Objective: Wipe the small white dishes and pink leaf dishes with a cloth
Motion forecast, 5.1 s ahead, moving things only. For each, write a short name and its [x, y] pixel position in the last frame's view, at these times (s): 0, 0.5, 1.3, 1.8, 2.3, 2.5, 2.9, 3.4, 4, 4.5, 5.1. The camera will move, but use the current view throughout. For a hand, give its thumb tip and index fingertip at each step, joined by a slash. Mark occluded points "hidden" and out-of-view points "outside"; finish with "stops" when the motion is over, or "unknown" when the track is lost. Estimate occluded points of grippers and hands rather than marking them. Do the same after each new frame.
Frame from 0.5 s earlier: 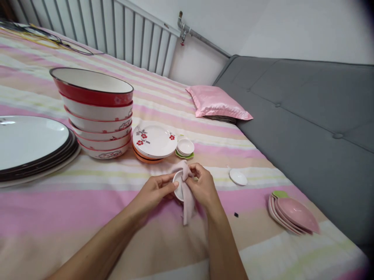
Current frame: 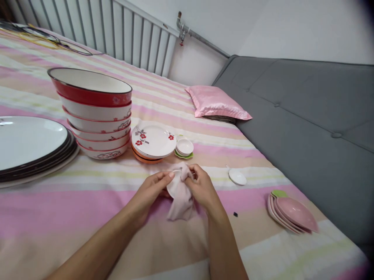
small white dish: [176, 180] [179, 180] [182, 194] [177, 167] [180, 171] [181, 172] [183, 167] [178, 171] [176, 175] [180, 174] [181, 187]
pale pink cloth: [181, 193] [184, 193] [185, 183] [195, 183] [185, 192] [184, 190] [187, 188] [188, 190] [189, 177] [195, 187] [194, 190]
left hand: [177, 176]/[181, 177] [181, 182]/[184, 170] [185, 188]/[190, 185] [176, 178]/[173, 159] [174, 183]/[183, 170] [174, 183]/[180, 168] [177, 180]/[168, 162] [173, 174]/[178, 167] [180, 183]/[183, 174] [178, 182]/[182, 174] [184, 191]/[185, 192]
right hand: [184, 178]/[183, 173] [187, 175]/[187, 171] [186, 175]/[180, 172] [202, 160]/[199, 161] [193, 165]/[184, 166] [191, 167]/[187, 164] [198, 165]/[194, 161] [193, 171]/[188, 163] [196, 165]/[188, 162] [194, 174]/[187, 169] [191, 176]/[185, 175]

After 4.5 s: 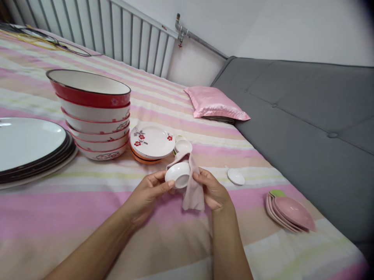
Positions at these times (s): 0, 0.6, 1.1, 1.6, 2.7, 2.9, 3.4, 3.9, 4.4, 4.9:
small white dish: [178, 174] [180, 187] [177, 189] [181, 184] [172, 168] [170, 167] [173, 179] [173, 180] [174, 171] [173, 180]
pale pink cloth: [193, 187] [192, 191] [184, 185] [189, 176] [180, 187] [177, 186] [181, 185] [179, 183] [181, 185] [177, 185]
left hand: [176, 182]/[180, 174] [182, 191]/[183, 192] [185, 194]/[184, 197] [180, 189]/[181, 189] [172, 175]/[174, 165] [169, 171]/[171, 160] [178, 184]/[179, 166] [180, 183]/[174, 165] [174, 176]/[171, 164] [177, 187]/[176, 164]
right hand: [192, 174]/[185, 169] [189, 176]/[183, 176] [182, 167]/[182, 180] [202, 159]/[193, 162] [191, 161]/[183, 166] [183, 167]/[177, 165] [184, 167]/[180, 179] [186, 167]/[185, 180] [189, 165]/[184, 177] [183, 169]/[183, 182]

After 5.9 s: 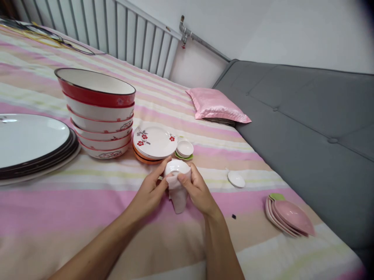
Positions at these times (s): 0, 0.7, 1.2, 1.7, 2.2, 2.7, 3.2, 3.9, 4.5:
small white dish: [177, 170] [179, 174] [173, 168] [176, 169] [176, 173] [177, 177] [181, 176] [181, 177] [178, 184]
pale pink cloth: [178, 192] [188, 195] [184, 186] [179, 185] [179, 186] [184, 189] [192, 192] [190, 192] [187, 192]
left hand: [173, 174]/[171, 157] [183, 188]/[178, 162] [177, 177]/[169, 156] [174, 174]/[171, 158] [177, 182]/[175, 161] [179, 184]/[180, 165] [181, 184]/[182, 168] [181, 186]/[183, 166] [178, 190]/[184, 171]
right hand: [180, 173]/[178, 165] [180, 182]/[179, 168] [183, 171]/[180, 164] [184, 172]/[181, 157] [182, 177]/[183, 154] [185, 169]/[177, 164] [194, 171]/[193, 169] [192, 172]/[192, 171] [183, 178]/[184, 176]

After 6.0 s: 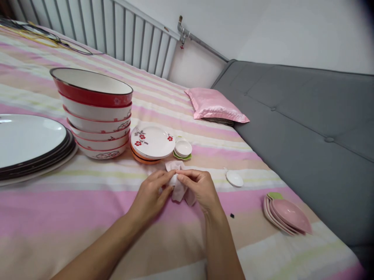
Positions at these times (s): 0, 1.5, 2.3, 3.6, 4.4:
right hand: [179, 175]/[176, 171] [186, 174]/[188, 173] [193, 170]/[194, 170] [190, 172]/[192, 173] [190, 173]/[190, 172]

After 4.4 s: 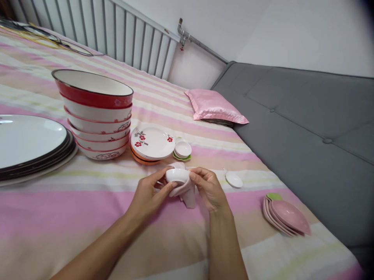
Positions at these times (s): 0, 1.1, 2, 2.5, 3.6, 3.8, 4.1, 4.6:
small white dish: [178, 177] [174, 182] [176, 180] [175, 184] [177, 175] [176, 177] [174, 179] [174, 175]
pale pink cloth: [187, 192] [186, 195] [184, 192] [184, 193] [185, 193] [185, 192] [184, 192] [182, 186]
left hand: [177, 183]/[176, 170] [174, 187]/[175, 170] [171, 184]/[173, 170] [170, 187]/[176, 174] [174, 182]/[174, 178] [171, 184]/[173, 175] [170, 185]/[173, 178] [174, 183]/[176, 174]
right hand: [190, 174]/[190, 172] [184, 177]/[183, 176] [184, 178]/[184, 176] [178, 181]/[178, 180] [189, 172]/[190, 171] [187, 174]/[187, 173] [182, 176]/[182, 174] [179, 179]/[179, 166]

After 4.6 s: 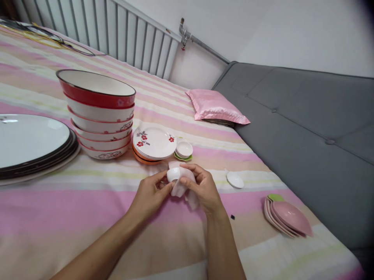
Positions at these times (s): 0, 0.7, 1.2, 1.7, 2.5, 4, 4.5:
right hand: [181, 179]/[181, 166] [185, 176]/[186, 158] [186, 171]/[185, 160] [183, 173]/[185, 161] [182, 176]/[184, 165] [185, 175]/[184, 167] [179, 180]/[177, 173]

